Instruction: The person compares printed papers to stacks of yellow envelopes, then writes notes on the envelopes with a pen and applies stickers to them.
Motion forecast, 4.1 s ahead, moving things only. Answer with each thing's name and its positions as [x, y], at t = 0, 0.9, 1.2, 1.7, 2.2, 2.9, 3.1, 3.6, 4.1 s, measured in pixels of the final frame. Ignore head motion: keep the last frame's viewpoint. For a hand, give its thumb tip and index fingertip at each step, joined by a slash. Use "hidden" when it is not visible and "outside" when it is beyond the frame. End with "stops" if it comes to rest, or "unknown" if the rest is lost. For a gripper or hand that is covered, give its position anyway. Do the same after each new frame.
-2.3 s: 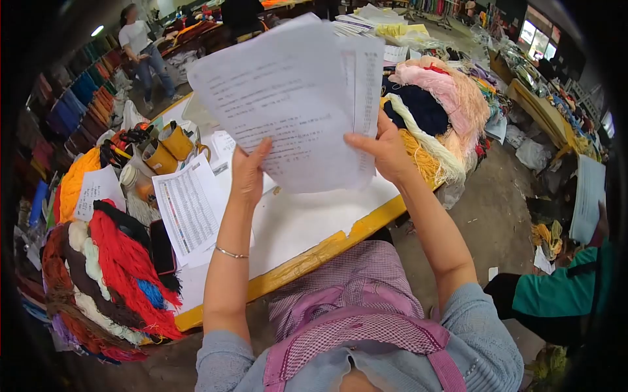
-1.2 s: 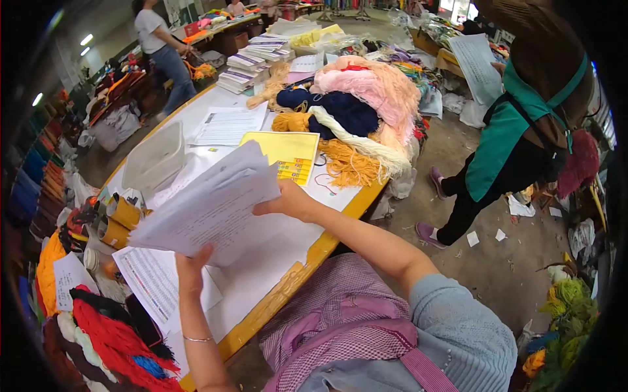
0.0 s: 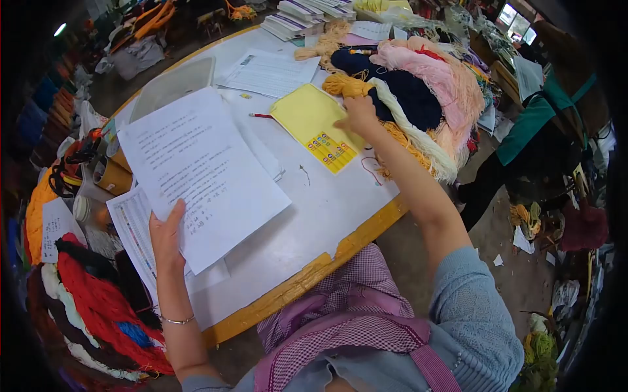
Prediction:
stack of white printed papers: [199, 176] [268, 169] [308, 137] [317, 137] [312, 121] [308, 117] stops
yellow sticker sheet: [316, 127] [379, 155] [444, 217] [443, 239] [415, 239] [300, 193] [298, 183] [287, 183] [294, 178]
red pencil: [263, 116] [376, 121] [424, 129] [445, 150] [409, 145] [329, 91] [340, 95] [200, 171] [65, 159]
left hand: [180, 202]/[173, 190] [225, 186]/[232, 172] [282, 151]/[285, 143] [293, 153]/[292, 144] [273, 113]/[254, 101] [220, 162]/[246, 160] [213, 177]/[232, 169] [207, 187]/[208, 172] [64, 158]/[70, 158]
right hand: [337, 128]/[350, 108] [377, 111]/[369, 116] [431, 155]/[433, 163] [447, 174]/[447, 184] [410, 166]/[412, 175] [311, 121]/[313, 130] [319, 118]/[319, 125] [240, 212]/[244, 206] [333, 187]/[332, 173]

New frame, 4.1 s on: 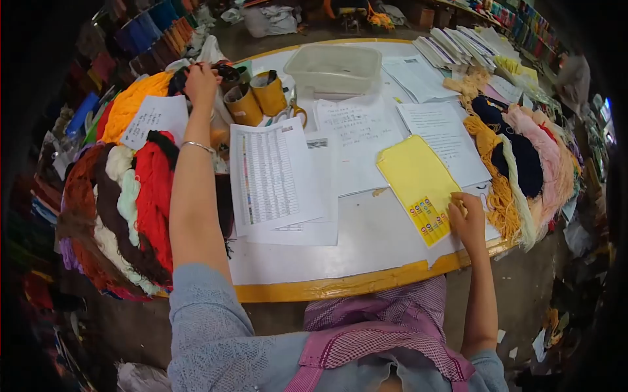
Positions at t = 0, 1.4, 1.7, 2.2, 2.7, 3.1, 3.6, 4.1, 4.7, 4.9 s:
yellow sticker sheet: [420, 188] [525, 223] [576, 249] [580, 237] [606, 229] hidden [604, 161] [585, 109] [552, 70] [542, 58]
small white label sheet: [504, 88] [504, 88] [504, 88] [503, 86] [560, 129] [568, 129] [565, 134] stops
left hand: [206, 63]/[211, 67] [504, 92]/[503, 96] [514, 89]/[513, 90] [499, 85]/[496, 84] [559, 119]/[557, 120] [575, 148]/[571, 137] [605, 163]/[604, 166] [592, 123]/[587, 117] [540, 71]/[536, 70] [524, 69]/[519, 67]
right hand: [452, 209]/[456, 197] [541, 237]/[539, 229] [588, 264]/[587, 264] [594, 253]/[593, 253] unknown

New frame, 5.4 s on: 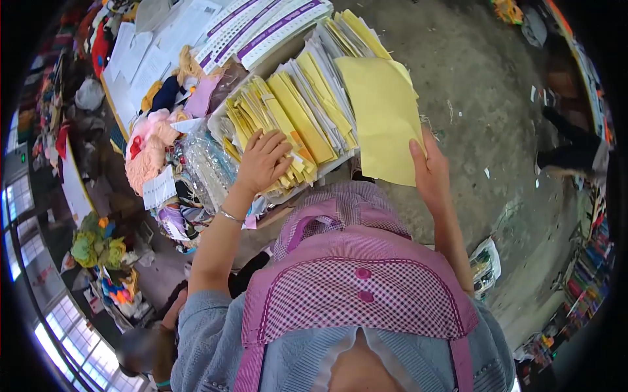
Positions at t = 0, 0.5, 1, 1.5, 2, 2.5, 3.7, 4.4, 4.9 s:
yellow sticker sheet: [383, 120] [362, 109] [353, 105] [339, 100] [338, 97] [335, 94] [321, 117] [271, 145] [272, 146]
left hand: [289, 160]/[288, 148] [287, 160]/[287, 148] [291, 145]/[291, 115] [283, 140]/[283, 126] [277, 149]/[274, 134] [272, 152]/[273, 130] [259, 164]/[254, 153] [260, 166]/[248, 144] [269, 167]/[248, 149]
right hand: [416, 142]/[413, 121] [395, 127]/[394, 108] [389, 123]/[386, 104] [375, 112]/[368, 94] [376, 107]/[369, 89] [373, 104]/[365, 85] [358, 132]/[355, 111] [285, 145]/[274, 126] [267, 157]/[265, 139]

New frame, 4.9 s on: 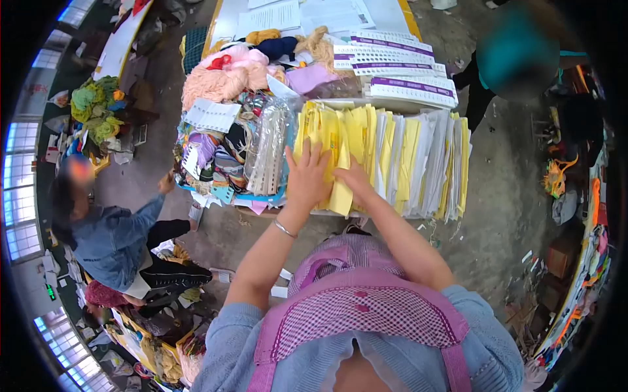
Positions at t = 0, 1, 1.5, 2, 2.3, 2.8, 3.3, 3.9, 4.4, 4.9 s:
yellow sticker sheet: [341, 167] [331, 159] hidden hidden hidden hidden hidden hidden hidden hidden
small white label sheet: [212, 116] [212, 116] [209, 109] [300, 104] [387, 181] [442, 218] [429, 205] [427, 207] [364, 200] [365, 201]
left hand: [330, 181]/[328, 154] [262, 141]/[258, 127] [190, 120]/[192, 122] [268, 103]/[273, 104] [386, 188]/[393, 186] [387, 177]/[389, 171] [381, 175]/[381, 169] [389, 165]/[399, 161] [400, 155]/[405, 122] [402, 153]/[425, 142]
right hand: [333, 172]/[338, 156] [336, 131]/[316, 139] [339, 140]/[333, 143] [337, 163]/[364, 136] [379, 194]/[400, 179] [449, 221]/[453, 214] [442, 211]/[445, 203] [440, 209]/[441, 207] [377, 210]/[379, 204] [375, 212]/[378, 204]

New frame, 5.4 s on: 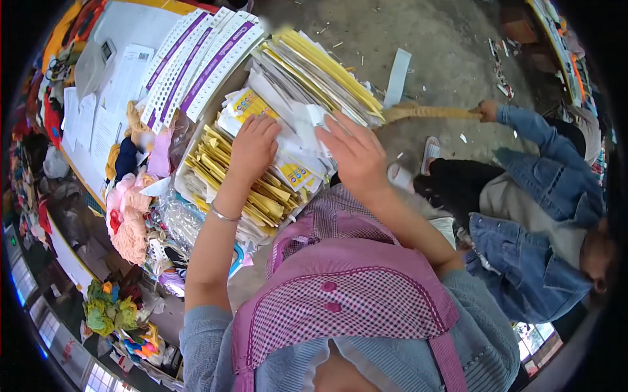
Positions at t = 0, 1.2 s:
small white label sheet: [314, 127] [309, 187]
right hand: [337, 147]/[324, 130] [326, 198]/[328, 189]

